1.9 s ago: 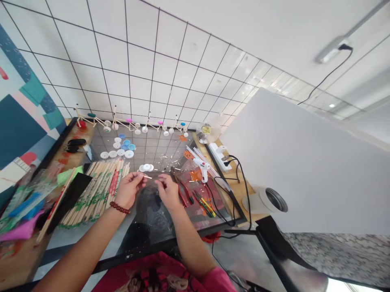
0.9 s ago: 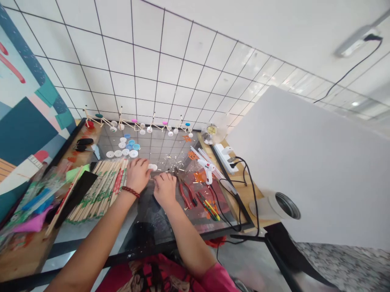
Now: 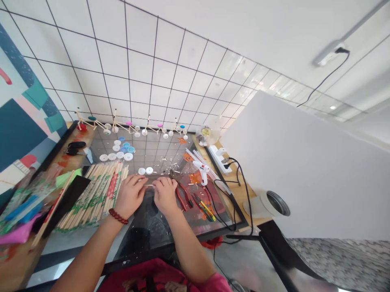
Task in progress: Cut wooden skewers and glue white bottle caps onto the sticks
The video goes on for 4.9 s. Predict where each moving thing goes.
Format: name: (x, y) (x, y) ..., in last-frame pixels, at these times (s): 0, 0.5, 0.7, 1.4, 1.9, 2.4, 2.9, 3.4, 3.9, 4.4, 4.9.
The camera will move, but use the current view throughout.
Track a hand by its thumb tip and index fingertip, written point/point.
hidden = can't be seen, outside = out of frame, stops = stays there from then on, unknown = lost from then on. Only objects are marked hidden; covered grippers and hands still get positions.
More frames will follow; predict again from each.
white hot glue gun: (202, 170) (202, 170) (200, 168) (171, 178) (166, 180) (170, 175) (170, 182) (168, 183) (169, 182) (168, 182) (176, 176)
short wooden stick: (150, 186) (145, 179) (145, 181) (138, 177) (143, 179) (141, 181) (145, 183) stops
left hand: (144, 185)/(149, 181) (143, 183)/(145, 179) (146, 186)/(147, 181) (143, 178)/(143, 184) (146, 181)/(146, 183) (149, 184)/(146, 183) stops
right hand: (155, 187)/(152, 186) (201, 172)/(215, 170) (196, 172)/(202, 169) (167, 182)/(168, 177) (163, 185)/(164, 179) (172, 179)/(168, 177) (170, 186)/(166, 185) (168, 188)/(165, 188) (170, 187)/(166, 185) (169, 187)/(165, 183) (176, 181)/(174, 177)

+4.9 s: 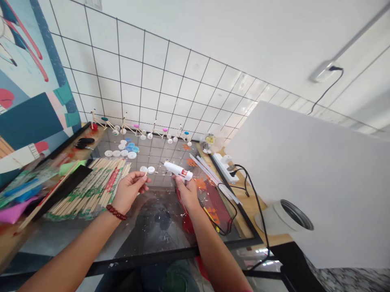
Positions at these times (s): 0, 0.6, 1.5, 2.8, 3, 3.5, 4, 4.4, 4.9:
white hot glue gun: (178, 170) (174, 174) (185, 167) (180, 171) (181, 170) (171, 179) (171, 179) (171, 178) (174, 176)
short wooden stick: (146, 174) (147, 177) (143, 179) (138, 170) hidden hidden hidden hidden (130, 177)
white bottle cap: (144, 176) (144, 176) (144, 176) (144, 176) (142, 176) (144, 170) (145, 171) (145, 170) (138, 169)
left hand: (151, 176)/(146, 176) (151, 178)/(149, 179) (148, 173)/(144, 177) (146, 180)/(141, 174) (144, 179)/(140, 176) (141, 168)/(136, 175) (145, 172)/(142, 176) (146, 174)/(144, 170) (139, 174)/(138, 166)
right hand: (177, 177)/(175, 174) (173, 180)/(171, 177) (183, 173)/(181, 171) (177, 176)/(174, 173) (177, 176)/(174, 172) (169, 186)/(166, 180) (169, 186)/(167, 180) (170, 184)/(164, 181) (174, 182)/(167, 179)

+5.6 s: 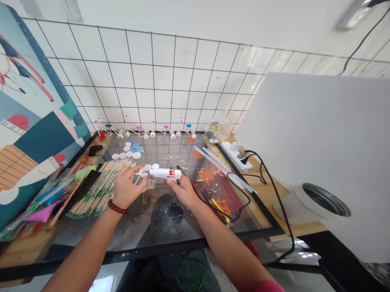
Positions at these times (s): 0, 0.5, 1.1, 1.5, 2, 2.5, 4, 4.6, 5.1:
white hot glue gun: (165, 174) (163, 176) (176, 165) (202, 159) (201, 161) stops
short wooden stick: (137, 178) (136, 180) (138, 178) (138, 178) (138, 178) (143, 176) (164, 188) (164, 181) (164, 183)
white bottle cap: (143, 172) (144, 175) (144, 171) (146, 172) (148, 172) (152, 177) (162, 201) (156, 181) (158, 182)
left hand: (145, 177)/(145, 169) (147, 180)/(147, 172) (145, 175)/(144, 169) (147, 175)/(145, 170) (150, 176)/(147, 170) (154, 180)/(151, 173) (162, 206)/(164, 199) (158, 184)/(157, 177) (158, 185)/(159, 178)
right hand: (166, 180)/(163, 175) (166, 182)/(164, 178) (177, 171)/(175, 166) (200, 163)/(202, 159) (197, 168)/(210, 163) (166, 178)/(167, 172) (164, 187)/(164, 187) (163, 182)/(160, 181) (163, 184)/(159, 183)

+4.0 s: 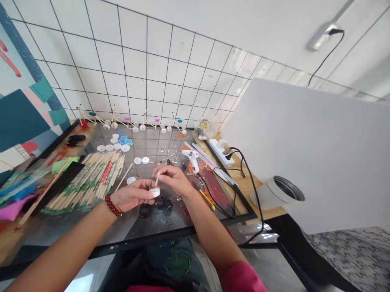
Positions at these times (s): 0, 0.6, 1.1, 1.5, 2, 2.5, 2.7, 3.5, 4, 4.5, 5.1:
short wooden stick: (157, 179) (156, 173) (156, 176) (155, 179) (155, 177) (157, 175) (158, 174) (161, 170) (158, 173) (154, 171) (158, 174)
white bottle cap: (155, 192) (148, 173) (149, 175) (149, 177) (151, 177) (151, 179) (150, 179) (156, 170) (153, 173) (148, 173) (152, 176)
left hand: (155, 197)/(156, 191) (150, 176)/(149, 170) (150, 178)/(151, 171) (151, 179)/(152, 172) (153, 180)/(154, 172) (153, 181)/(156, 174) (152, 179)/(154, 173) (147, 174)/(148, 168) (147, 176)/(151, 175) (144, 173)/(145, 173) (142, 169)/(142, 173)
right hand: (158, 178)/(157, 179) (156, 175)/(152, 173) (155, 176)/(151, 176) (155, 177)/(152, 177) (157, 176)/(153, 178) (155, 176)/(154, 180) (155, 176)/(153, 179) (160, 170)/(157, 172) (157, 172)/(154, 174) (149, 181)/(153, 166) (149, 182)/(149, 175)

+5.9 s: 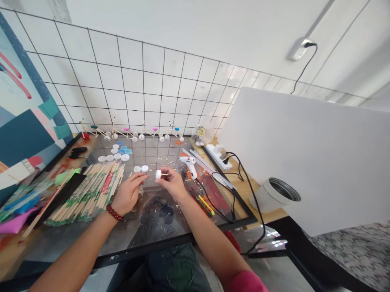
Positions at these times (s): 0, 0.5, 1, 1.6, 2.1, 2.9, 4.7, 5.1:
short wooden stick: (165, 174) (158, 180) (154, 179) (148, 182) (144, 184) (143, 182) (147, 188) (147, 188)
white bottle cap: (158, 174) (152, 179) (148, 178) (151, 181) (147, 182) (145, 180) (143, 191) (143, 191)
left hand: (139, 184)/(149, 179) (151, 184)/(151, 173) (151, 183)/(149, 174) (153, 186)/(152, 179) (153, 187)/(152, 179) (151, 183)/(149, 177) (139, 177)/(139, 174) (142, 171)/(135, 165)
right hand: (153, 181)/(158, 171) (151, 184)/(151, 176) (157, 179)/(154, 179) (155, 182)/(150, 185) (153, 184)/(149, 186) (152, 181)/(148, 183) (206, 161)/(207, 158) (188, 168)/(198, 159)

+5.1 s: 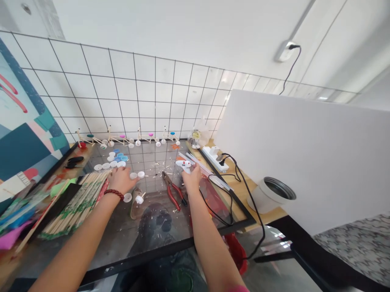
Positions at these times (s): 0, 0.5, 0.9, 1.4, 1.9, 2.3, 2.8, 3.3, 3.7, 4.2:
white hot glue gun: (185, 165) (184, 166) (184, 165) (155, 175) (152, 178) (151, 179) (157, 172) stops
white bottle cap: (127, 197) (127, 197) (127, 195) (132, 174) (132, 175) (132, 176) (131, 173) (128, 169) (130, 168) (133, 169)
left hand: (138, 178)/(131, 172) (133, 181)/(128, 174) (129, 199)/(130, 194) (134, 176)/(135, 169) (136, 175)/(135, 165) (135, 175)/(137, 166) (133, 175)/(129, 162) (130, 171)/(128, 163) (129, 169)/(131, 164) (131, 170)/(134, 165)
right hand: (184, 172)/(194, 163) (182, 174)/(187, 165) (181, 173)/(185, 168) (161, 182)/(160, 175) (158, 184)/(156, 177) (157, 185)/(155, 178) (161, 180)/(163, 173) unknown

